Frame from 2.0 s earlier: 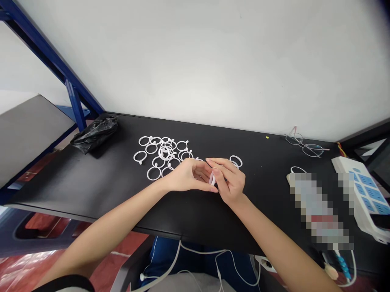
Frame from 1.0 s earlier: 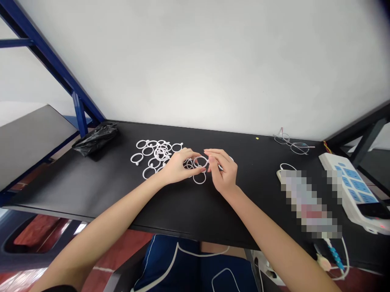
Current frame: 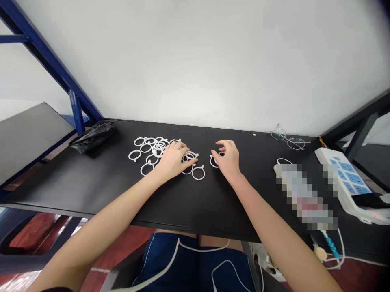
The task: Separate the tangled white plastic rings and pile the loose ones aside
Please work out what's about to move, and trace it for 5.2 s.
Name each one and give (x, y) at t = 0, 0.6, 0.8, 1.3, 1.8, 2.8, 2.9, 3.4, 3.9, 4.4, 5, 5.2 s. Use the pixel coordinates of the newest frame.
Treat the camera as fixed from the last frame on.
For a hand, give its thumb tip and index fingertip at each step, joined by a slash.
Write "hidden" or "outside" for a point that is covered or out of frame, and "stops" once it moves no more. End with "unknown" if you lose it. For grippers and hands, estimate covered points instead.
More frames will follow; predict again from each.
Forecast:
white plastic ring: (219, 157) (217, 155) (220, 153) (207, 155) (196, 156) hidden hidden hidden hidden hidden hidden hidden
white plastic ring: (215, 161) (215, 161) (215, 161) (215, 161) (215, 161) (215, 161) (215, 161) (215, 161) (215, 161) (211, 156) (213, 154) (215, 152)
left hand: (196, 159)/(191, 153) (199, 159)/(193, 151) (199, 159)/(194, 150) (203, 164)/(202, 141) (203, 164)/(202, 144) (199, 157)/(203, 155) (200, 157)/(203, 158) (197, 153)/(191, 165) (197, 155)/(194, 163) (203, 167)/(195, 156) stops
right hand: (214, 150)/(215, 144) (216, 150)/(213, 148) (219, 147)/(215, 147) (204, 152)/(198, 150) (199, 152)/(199, 150) (197, 154)/(196, 157) (197, 154)/(197, 157) (197, 151)/(198, 157) (208, 142)/(210, 141) (209, 153)/(211, 149) (215, 154)/(211, 150) (217, 153)/(213, 149)

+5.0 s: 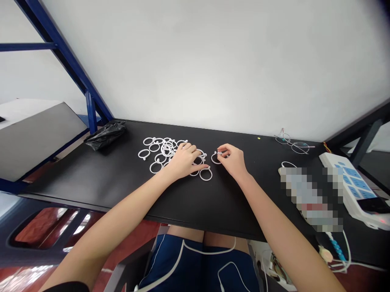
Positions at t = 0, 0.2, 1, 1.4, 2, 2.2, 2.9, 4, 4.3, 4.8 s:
white plastic ring: (219, 155) (221, 153) (209, 153) (208, 153) (208, 154) (208, 154) (208, 154) hidden hidden hidden
white plastic ring: (216, 159) (216, 159) (216, 159) (216, 159) (216, 159) (216, 159) (216, 159) (218, 157) (219, 155) (215, 151)
left hand: (209, 167)/(201, 157) (209, 166)/(200, 157) (209, 161)/(209, 142) (209, 160)/(211, 144) (209, 160)/(214, 151) (210, 160)/(213, 152) (209, 160)/(213, 154) (206, 158)/(208, 149) (205, 161)/(206, 154) (210, 160)/(212, 154)
right hand: (220, 155)/(217, 151) (222, 155)/(219, 150) (207, 156)/(207, 145) (209, 153)/(209, 149) (210, 154)/(211, 152) (210, 154)/(210, 152) (209, 154)/(211, 153) (214, 158)/(211, 153) (215, 156)/(212, 150) (212, 152)/(211, 146)

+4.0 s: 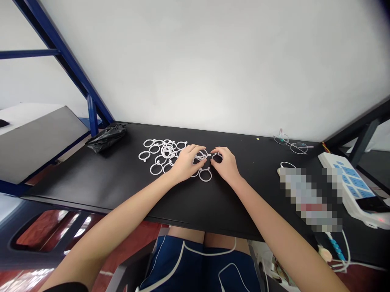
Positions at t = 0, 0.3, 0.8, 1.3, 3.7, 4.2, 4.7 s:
left hand: (205, 159)/(207, 150) (205, 162)/(206, 156) (209, 161)/(211, 155) (212, 164)/(212, 160) (199, 158)/(196, 151) (199, 158)/(197, 151) (189, 141)/(188, 136)

